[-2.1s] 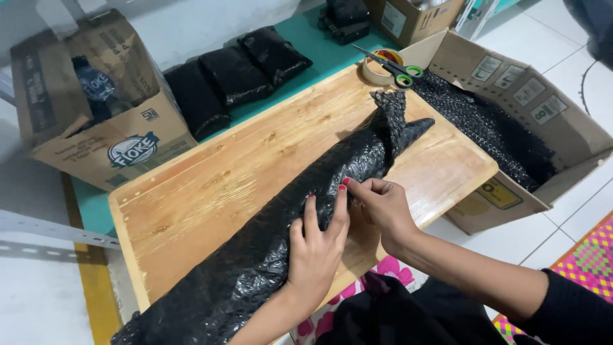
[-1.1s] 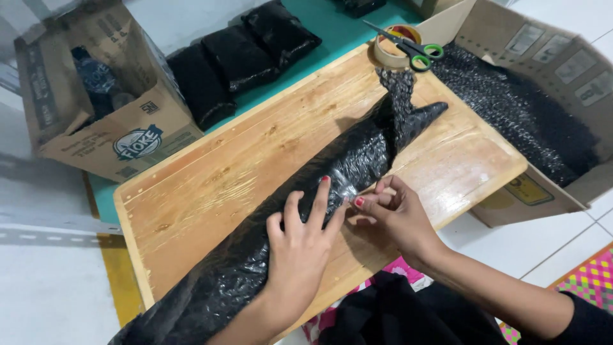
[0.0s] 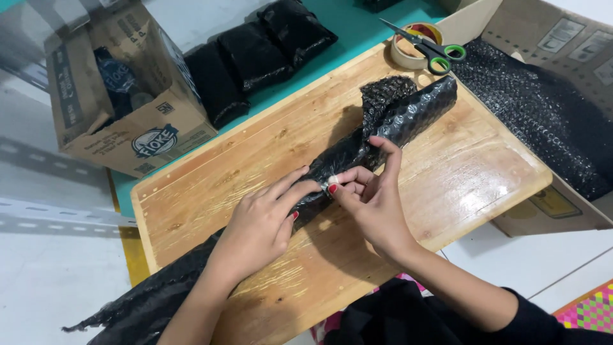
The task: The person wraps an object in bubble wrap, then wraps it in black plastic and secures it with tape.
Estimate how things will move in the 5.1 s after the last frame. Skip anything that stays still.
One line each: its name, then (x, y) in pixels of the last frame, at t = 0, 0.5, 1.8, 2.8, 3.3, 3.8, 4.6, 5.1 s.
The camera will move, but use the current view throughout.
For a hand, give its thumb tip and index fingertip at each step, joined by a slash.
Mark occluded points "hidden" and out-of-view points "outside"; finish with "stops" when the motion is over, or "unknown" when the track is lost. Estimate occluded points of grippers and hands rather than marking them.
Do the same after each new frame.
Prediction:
long black bubble-wrapped package: (292, 209) (293, 204) (296, 201) (286, 216) (278, 220) (310, 223) (320, 210) (313, 208)
left hand: (287, 217)/(318, 188) (286, 215)/(320, 191) (310, 227)/(321, 176) (275, 242)/(242, 197) (242, 285)/(225, 230) (201, 273)/(195, 276) (181, 193)/(185, 186) (297, 240)/(283, 191)
right hand: (333, 187)/(367, 145) (334, 187)/(370, 142) (336, 195)/(372, 138) (332, 211)/(297, 166) (345, 195)/(316, 162) (370, 187)/(351, 172) (361, 192)/(357, 194) (382, 196)/(348, 160)

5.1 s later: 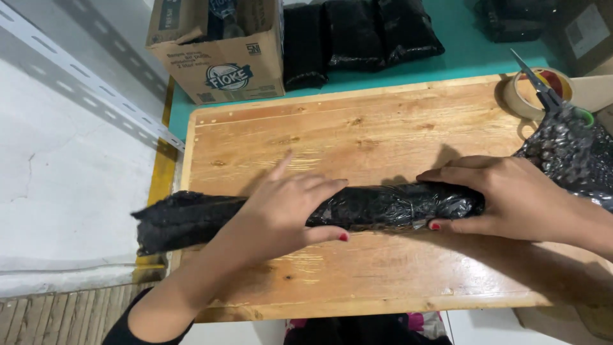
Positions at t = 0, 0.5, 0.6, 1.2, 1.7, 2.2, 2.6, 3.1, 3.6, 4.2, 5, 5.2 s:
long black bubble-wrapped package: (369, 208) (365, 206) (363, 206) (363, 208) (361, 205) (360, 202) (358, 202) (369, 206) (371, 183) (365, 187) (363, 219) (363, 220)
left hand: (349, 232)/(349, 177) (342, 221)/(342, 179) (338, 225)/(341, 182) (336, 225)/(335, 186) (336, 224)/(334, 185) (336, 221)/(333, 183) (336, 217)/(334, 184) (323, 224)/(335, 179) (306, 161)/(334, 129) (305, 140)/(336, 89) (322, 298)/(334, 270) (351, 311)/(332, 270)
right hand: (442, 227)/(421, 177) (415, 223)/(406, 185) (414, 227)/(406, 188) (419, 232)/(401, 183) (418, 232)/(401, 184) (410, 232)/(412, 192) (400, 228)/(425, 206) (437, 249)/(422, 171) (445, 313)/(419, 269) outside/(360, 330) (444, 305)/(431, 259) (421, 301)/(424, 245)

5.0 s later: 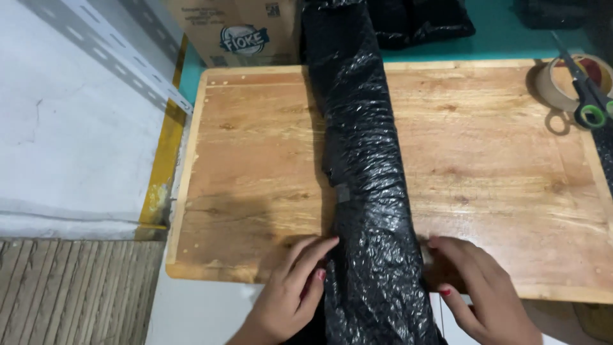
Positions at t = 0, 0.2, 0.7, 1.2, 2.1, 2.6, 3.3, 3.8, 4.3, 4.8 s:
long black bubble-wrapped package: (372, 192) (371, 193) (371, 197) (371, 200) (372, 211) (373, 210) (398, 228) (335, 198) (348, 198) (358, 178)
left hand: (321, 266)/(336, 240) (350, 281)/(334, 241) (366, 292)/(345, 249) (343, 288)/(322, 243) outside (338, 211)/(432, 192) (382, 178)/(403, 166) (320, 228)/(319, 209) (318, 214)/(348, 209) (354, 261)/(381, 263)
right hand: (445, 285)/(436, 239) (421, 279)/(431, 225) (408, 303)/(418, 246) (407, 316)/(422, 260) outside/(427, 271) outside/(410, 289) (463, 309)/(537, 277) (411, 267)/(397, 262) (394, 258)/(392, 259) (404, 225)/(399, 223)

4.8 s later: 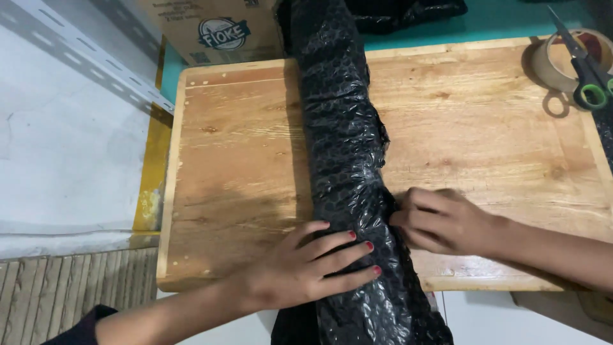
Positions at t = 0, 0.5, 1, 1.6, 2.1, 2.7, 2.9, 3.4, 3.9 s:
left hand: (349, 265)/(377, 266) (349, 273)/(375, 263) (349, 281)/(378, 268) (343, 296)/(382, 264) (332, 308)/(391, 292) (360, 299)/(390, 289) (347, 288)/(386, 293) (350, 307)/(364, 310) (351, 325)/(380, 303)
right hand: (400, 223)/(394, 221) (408, 270)/(389, 256) (409, 276)/(401, 269) (410, 283)/(401, 269) (418, 279)/(408, 272) (408, 292)/(407, 281) (418, 306)/(402, 277) (417, 307)/(388, 293) (413, 331)/(416, 331)

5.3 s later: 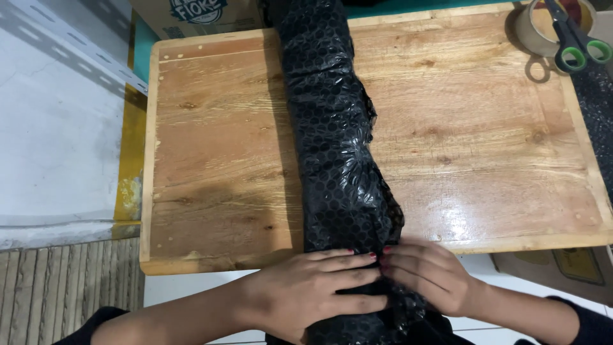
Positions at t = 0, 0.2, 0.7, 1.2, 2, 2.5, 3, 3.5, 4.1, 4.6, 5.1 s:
long black bubble-wrapped package: (336, 156) (340, 153) (342, 144) (338, 123) (338, 107) (333, 109) (336, 104) (334, 103) (333, 91) stops
left hand: (330, 344)/(384, 301) outside/(395, 298) (336, 244)/(343, 226) (316, 205)/(315, 201) (340, 235)/(317, 233) (345, 207)/(304, 197) (332, 165)/(319, 136) (324, 149)/(312, 138) (340, 147)/(342, 129) (344, 141)/(328, 141) (383, 238)/(385, 172)
right hand: (408, 282)/(387, 269) (416, 293)/(393, 265) (427, 231)/(416, 227) (412, 187)/(428, 153) (415, 174)/(409, 120) (402, 168)/(405, 113) (392, 155)/(400, 115) (370, 167)/(362, 149) (372, 146)/(358, 137) (368, 146)/(362, 137) (370, 143)/(370, 142)

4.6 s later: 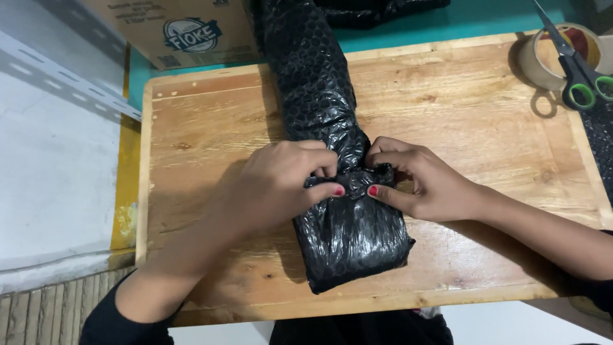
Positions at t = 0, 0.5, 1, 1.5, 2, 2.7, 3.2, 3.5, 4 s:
left hand: (343, 190)/(326, 188) (388, 295)/(387, 226) (398, 323)/(381, 202) (382, 298)/(380, 190) (380, 290)/(379, 190) stops
right hand: (369, 191)/(362, 180) (370, 188)/(371, 187) (371, 182)/(375, 152) (395, 272)/(404, 251) (387, 270)/(394, 253) (396, 260)/(418, 204) (392, 263)/(399, 225) (405, 269)/(411, 210) (406, 279)/(441, 200)

